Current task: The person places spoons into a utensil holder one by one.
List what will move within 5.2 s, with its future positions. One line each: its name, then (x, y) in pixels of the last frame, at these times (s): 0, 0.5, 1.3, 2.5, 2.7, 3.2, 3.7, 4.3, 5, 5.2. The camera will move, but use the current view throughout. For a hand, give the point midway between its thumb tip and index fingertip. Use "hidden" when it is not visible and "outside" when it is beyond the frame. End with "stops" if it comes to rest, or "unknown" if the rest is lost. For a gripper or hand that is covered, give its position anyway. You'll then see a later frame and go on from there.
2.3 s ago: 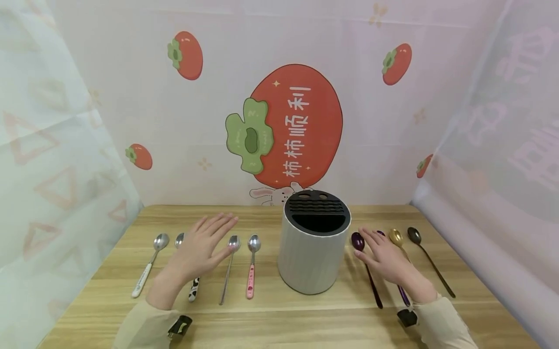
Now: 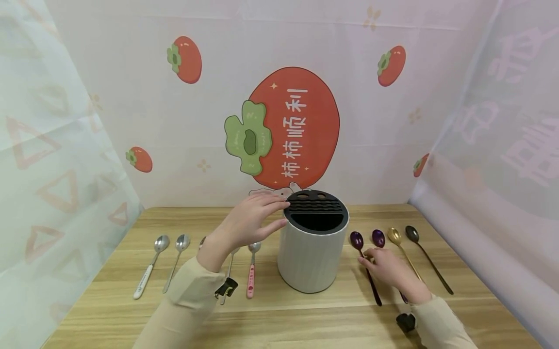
dark purple long-handled spoon: (366, 265) (366, 265) (366, 265) (366, 265) (366, 265) (365, 266) (365, 266) (366, 261) (365, 248) (366, 244)
left hand: (288, 216) (294, 214) (299, 217) stops
right hand: (362, 260) (362, 261) (364, 260) (367, 266) (366, 266) (366, 268) (367, 268) (367, 261) (366, 244) (367, 241)

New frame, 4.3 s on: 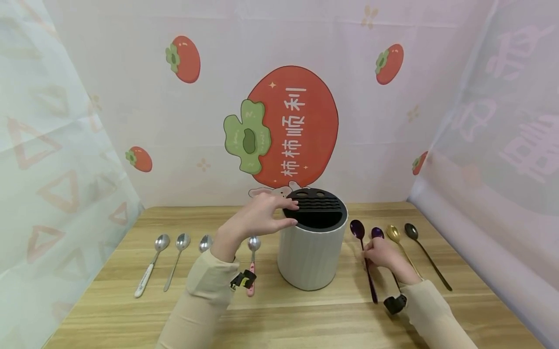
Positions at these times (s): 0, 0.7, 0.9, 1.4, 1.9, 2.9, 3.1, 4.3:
dark purple long-handled spoon: (365, 259) (364, 246) (365, 242) (366, 239) (367, 230) (368, 206) (367, 204) (366, 181)
right hand: (366, 259) (365, 242) (366, 239) (367, 234) (369, 224) (371, 203) (369, 200) (367, 178)

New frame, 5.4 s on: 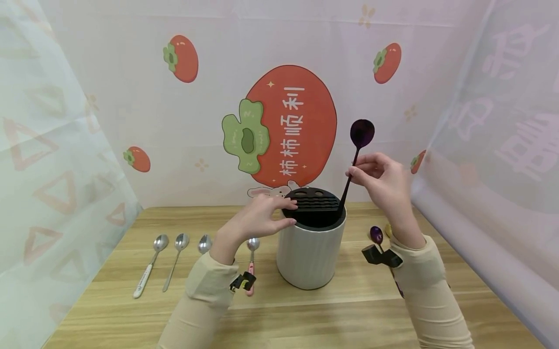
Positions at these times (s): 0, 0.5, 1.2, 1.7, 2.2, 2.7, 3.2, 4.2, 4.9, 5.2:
dark purple long-handled spoon: (352, 169) (348, 176) (345, 182) (343, 186) (342, 190) (340, 195) (339, 201) (333, 217) (307, 225) (307, 225)
right hand: (353, 167) (349, 172) (346, 178) (345, 183) (344, 188) (342, 194) (342, 199) (344, 205) (366, 207) (372, 212)

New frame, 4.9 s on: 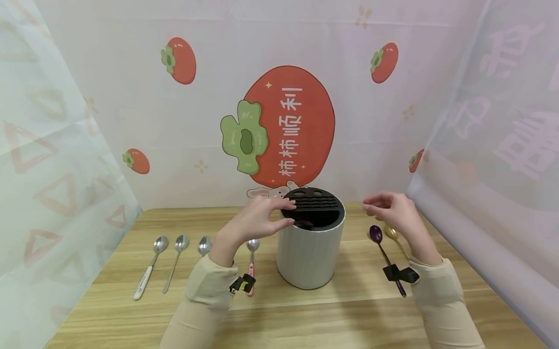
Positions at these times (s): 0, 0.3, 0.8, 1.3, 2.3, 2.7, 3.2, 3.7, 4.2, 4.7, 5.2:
right hand: (365, 206) (371, 211) (376, 223) (379, 230) (385, 241) (386, 244) (385, 250) (386, 252) (387, 255) stops

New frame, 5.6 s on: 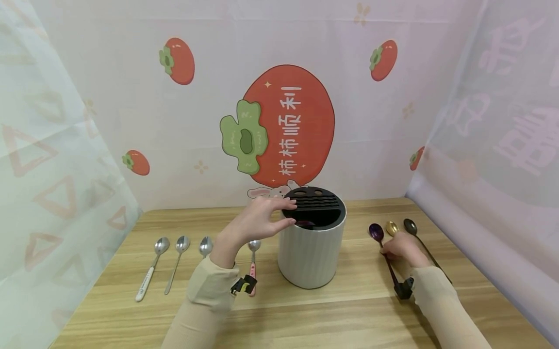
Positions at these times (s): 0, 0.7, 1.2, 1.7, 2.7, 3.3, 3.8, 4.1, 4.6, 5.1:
dark purple long-handled spoon: (387, 259) (387, 259) (386, 257) (386, 254) (382, 245) (376, 239) (375, 235) (374, 233) (373, 228) (371, 224)
right hand: (388, 255) (388, 255) (387, 253) (388, 251) (382, 240) (377, 233) (374, 228) (374, 225) (372, 220) (371, 216)

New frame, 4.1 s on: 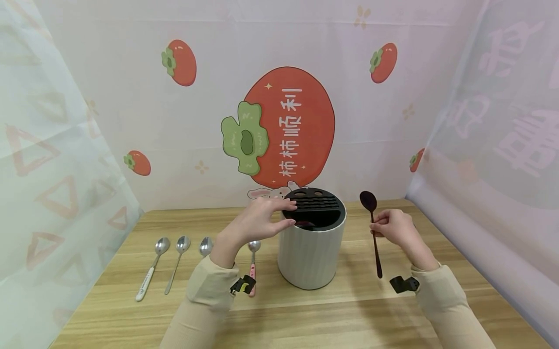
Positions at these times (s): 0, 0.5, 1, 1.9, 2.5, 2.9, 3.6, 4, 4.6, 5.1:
dark purple long-handled spoon: (374, 234) (373, 229) (371, 225) (365, 217) (363, 207) (361, 201) (359, 187) (357, 181) (352, 171) (346, 170)
right hand: (373, 226) (372, 221) (371, 217) (366, 209) (364, 200) (362, 193) (360, 180) (357, 173) (351, 163) (347, 161)

